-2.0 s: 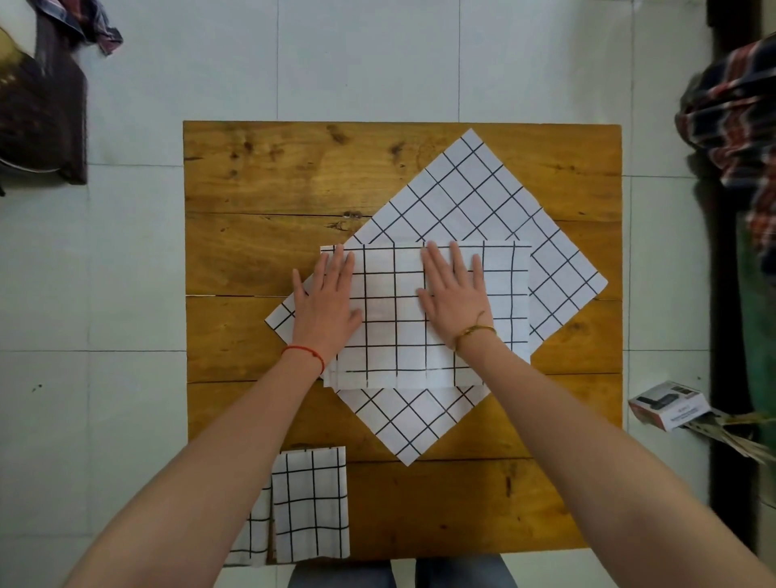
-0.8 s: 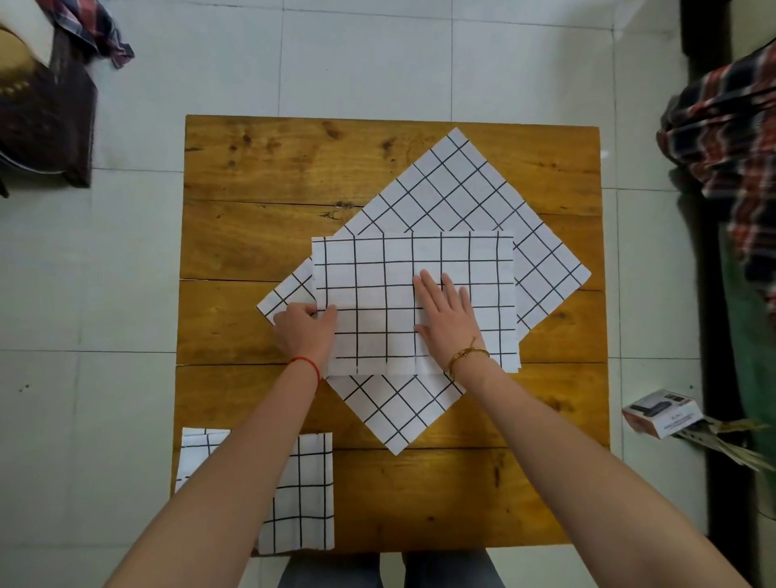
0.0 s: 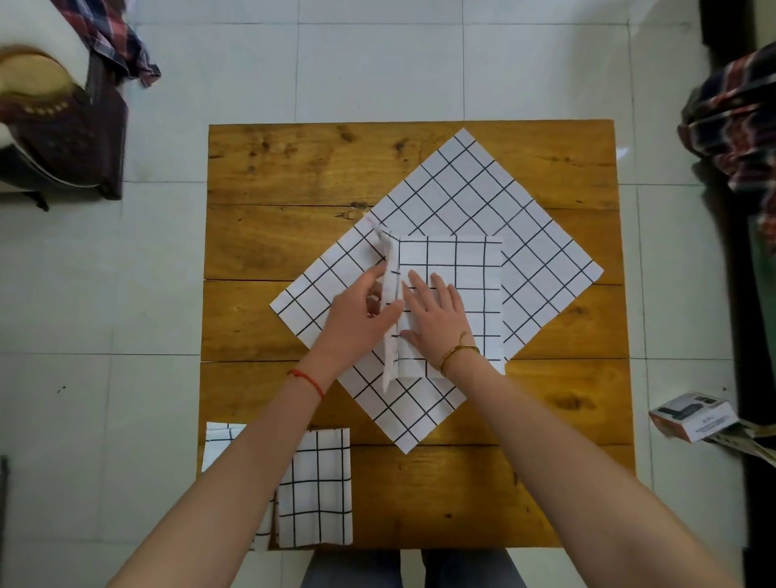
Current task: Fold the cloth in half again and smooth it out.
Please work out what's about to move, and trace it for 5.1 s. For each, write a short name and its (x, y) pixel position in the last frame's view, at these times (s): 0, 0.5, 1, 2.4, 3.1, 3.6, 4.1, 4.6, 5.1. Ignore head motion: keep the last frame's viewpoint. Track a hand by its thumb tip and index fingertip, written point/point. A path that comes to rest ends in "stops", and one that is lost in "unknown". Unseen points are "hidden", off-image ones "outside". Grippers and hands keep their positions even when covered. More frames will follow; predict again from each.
white grid-patterned cloth: (436, 307) (452, 308) (451, 308) (451, 306) (451, 306) (452, 308) (441, 306) (439, 328) (433, 337)
left hand: (402, 298)/(393, 264) (487, 327)/(471, 288) (409, 315)/(409, 275) (402, 325)/(404, 288) (395, 384)/(401, 362) (406, 307)/(398, 301) (394, 305)/(387, 293) (384, 308)/(383, 304) (373, 306)/(389, 304)
right hand: (402, 329)/(407, 282) (497, 293)/(492, 323) (497, 292)/(504, 287) (456, 287)/(452, 253) (464, 281)/(462, 249) (498, 294)/(507, 297) (482, 296)/(490, 293) (486, 311)/(479, 299) (499, 314)/(471, 306)

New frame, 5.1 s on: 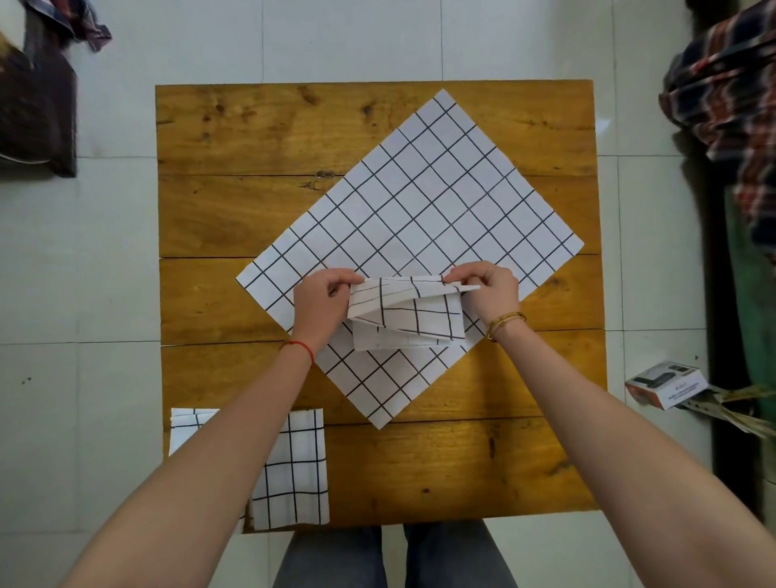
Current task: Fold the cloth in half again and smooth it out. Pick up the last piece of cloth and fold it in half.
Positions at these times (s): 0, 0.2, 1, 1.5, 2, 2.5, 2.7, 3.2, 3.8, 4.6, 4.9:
white grid-patterned cloth: (407, 312) (407, 316) (401, 317) (401, 317) (405, 320) (406, 319) (400, 314) (377, 384) (368, 464) stops
left hand: (344, 281)/(360, 278) (354, 294)/(361, 282) (361, 336)/(357, 284) (354, 330)/(344, 304) (365, 337)/(348, 331) (362, 332)/(348, 327) (368, 331)/(350, 321) (350, 393)/(334, 360) (340, 489)/(323, 442) (299, 440)/(303, 403) (290, 379)/(303, 336)
right hand: (476, 287)/(446, 279) (479, 285)/(448, 280) (402, 328)/(400, 291) (450, 291)/(448, 277) (425, 282)/(424, 274) (426, 292)/(426, 294) (431, 298)/(431, 292) (409, 374)/(425, 396) (401, 461)/(406, 462) (416, 408)/(416, 385) (411, 374)/(417, 339)

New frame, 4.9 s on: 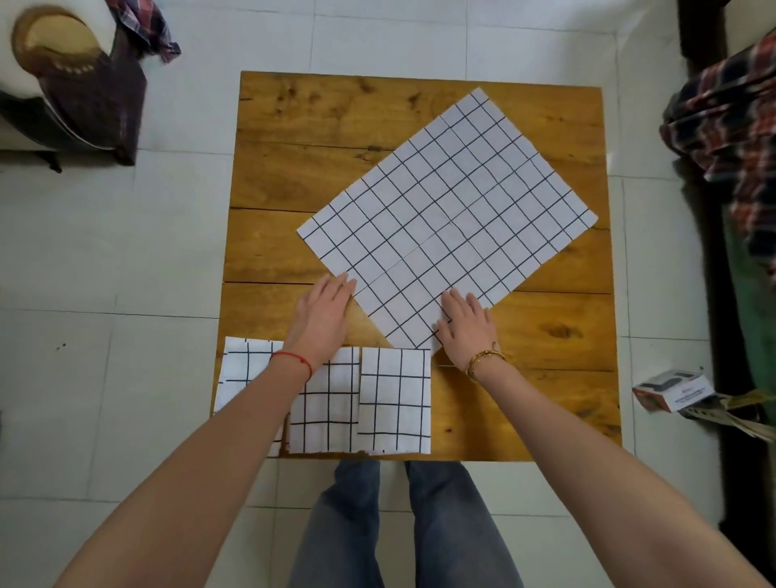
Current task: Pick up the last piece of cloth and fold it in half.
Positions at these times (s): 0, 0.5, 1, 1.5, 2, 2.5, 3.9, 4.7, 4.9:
white grid-patterned cloth: (447, 228) (461, 186) (468, 181) (470, 178) (467, 177) (459, 178) (420, 246) (433, 230) (429, 223)
left hand: (337, 311)/(352, 275) (355, 269)/(367, 230) (363, 250)/(379, 221) (373, 260)/(379, 230) (380, 242)/(379, 242) (374, 228)/(376, 227) (238, 93)/(243, 78) (336, 66)/(347, 51) (334, 75)/(343, 65)
right hand: (441, 318)/(447, 290) (479, 265)/(480, 242) (495, 293)/(501, 272) (510, 262)/(508, 263) (513, 254)/(516, 243) (553, 240)/(552, 227) (687, 119)/(689, 162) (590, 86)/(577, 88) (589, 96)/(572, 91)

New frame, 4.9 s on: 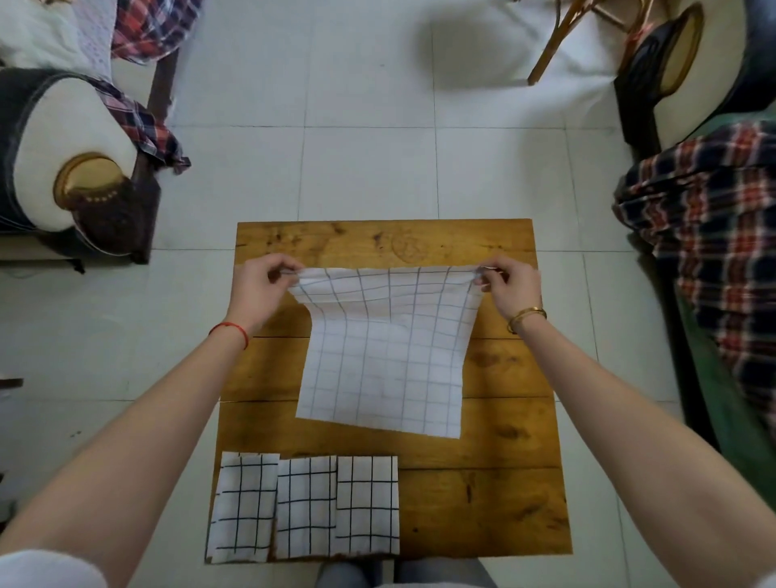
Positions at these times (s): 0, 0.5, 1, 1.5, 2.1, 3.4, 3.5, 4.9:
left hand: (297, 274)/(303, 267) (294, 340)/(304, 337) (303, 373)/(318, 361) (330, 329)/(328, 299) (329, 334)/(326, 301) (328, 309)/(318, 293) (326, 306)/(318, 304) (317, 332)/(311, 302)
right hand: (491, 272)/(478, 269) (469, 338)/(455, 332) (459, 379)/(453, 364) (452, 294)/(457, 316) (458, 291)/(466, 293) (362, 295)/(363, 295) (363, 294)/(363, 299) (357, 322)/(361, 297)

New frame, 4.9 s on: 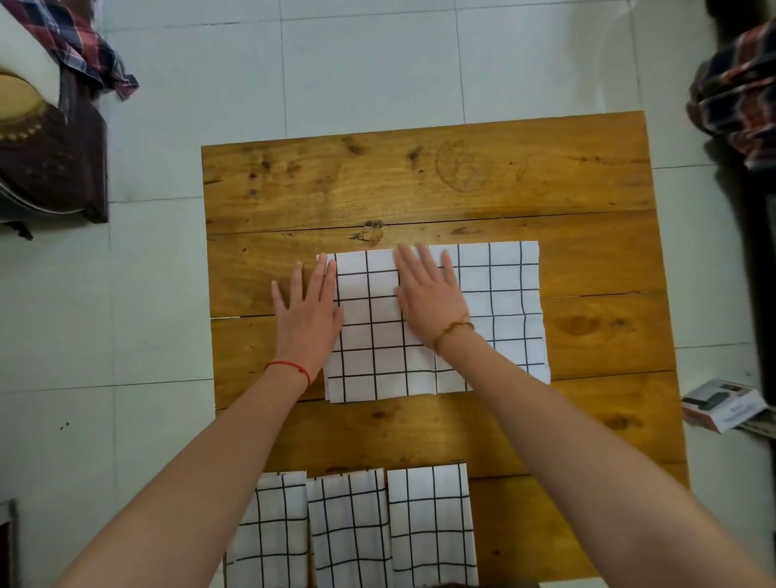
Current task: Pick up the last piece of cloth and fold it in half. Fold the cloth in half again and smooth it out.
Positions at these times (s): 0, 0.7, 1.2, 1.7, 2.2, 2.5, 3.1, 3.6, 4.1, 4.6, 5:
white grid-patterned cloth: (434, 323) (434, 323) (433, 324) (421, 329) (465, 317) stops
left hand: (342, 305)/(328, 261) (337, 321)/(311, 310) (340, 331)/(312, 329) (362, 337)/(344, 303) (506, 331)/(478, 270) (479, 340)/(477, 302) (436, 370)/(422, 317) (422, 308)/(415, 256) (421, 313)/(412, 255) (415, 389)/(418, 343) (407, 415)/(409, 378)
right hand: (400, 287)/(400, 250) (469, 309)/(470, 276) (436, 339)/(437, 304) (414, 340)/(408, 306) (512, 287)/(508, 322) (515, 293)/(530, 315) (513, 300)/(520, 309) (443, 287)/(433, 251) (501, 279)/(499, 246) (458, 314)/(447, 280) (486, 301)/(486, 271)

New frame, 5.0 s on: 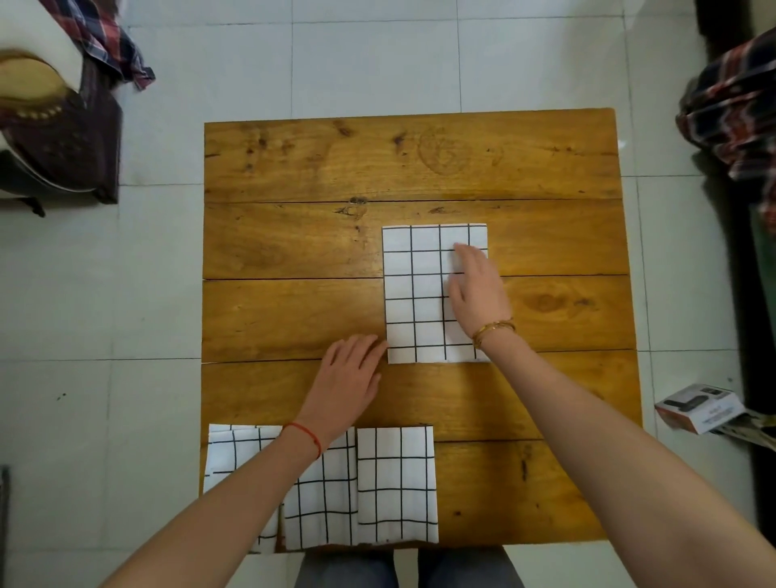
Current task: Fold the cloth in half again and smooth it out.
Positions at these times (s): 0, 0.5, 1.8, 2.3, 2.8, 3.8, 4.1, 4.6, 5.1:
white grid-patterned cloth: (438, 293) (437, 294) (419, 284) (424, 306) (418, 303) (416, 303) (416, 303) (416, 303) (411, 308)
left hand: (378, 375)/(383, 342) (393, 303)/(383, 299) (382, 281)/(365, 279) (376, 296)/(359, 277) (379, 318)/(376, 271) (361, 370)/(372, 335) (365, 375)/(369, 339) (367, 339)/(359, 331) (370, 325)/(361, 324)
right hand: (456, 271)/(458, 245) (484, 293)/(493, 296) (475, 286)/(466, 271) (474, 271)/(468, 266) (412, 299)/(403, 268) (406, 351)/(398, 319) (425, 366)/(421, 335) (452, 284)/(453, 282) (427, 272)/(423, 260)

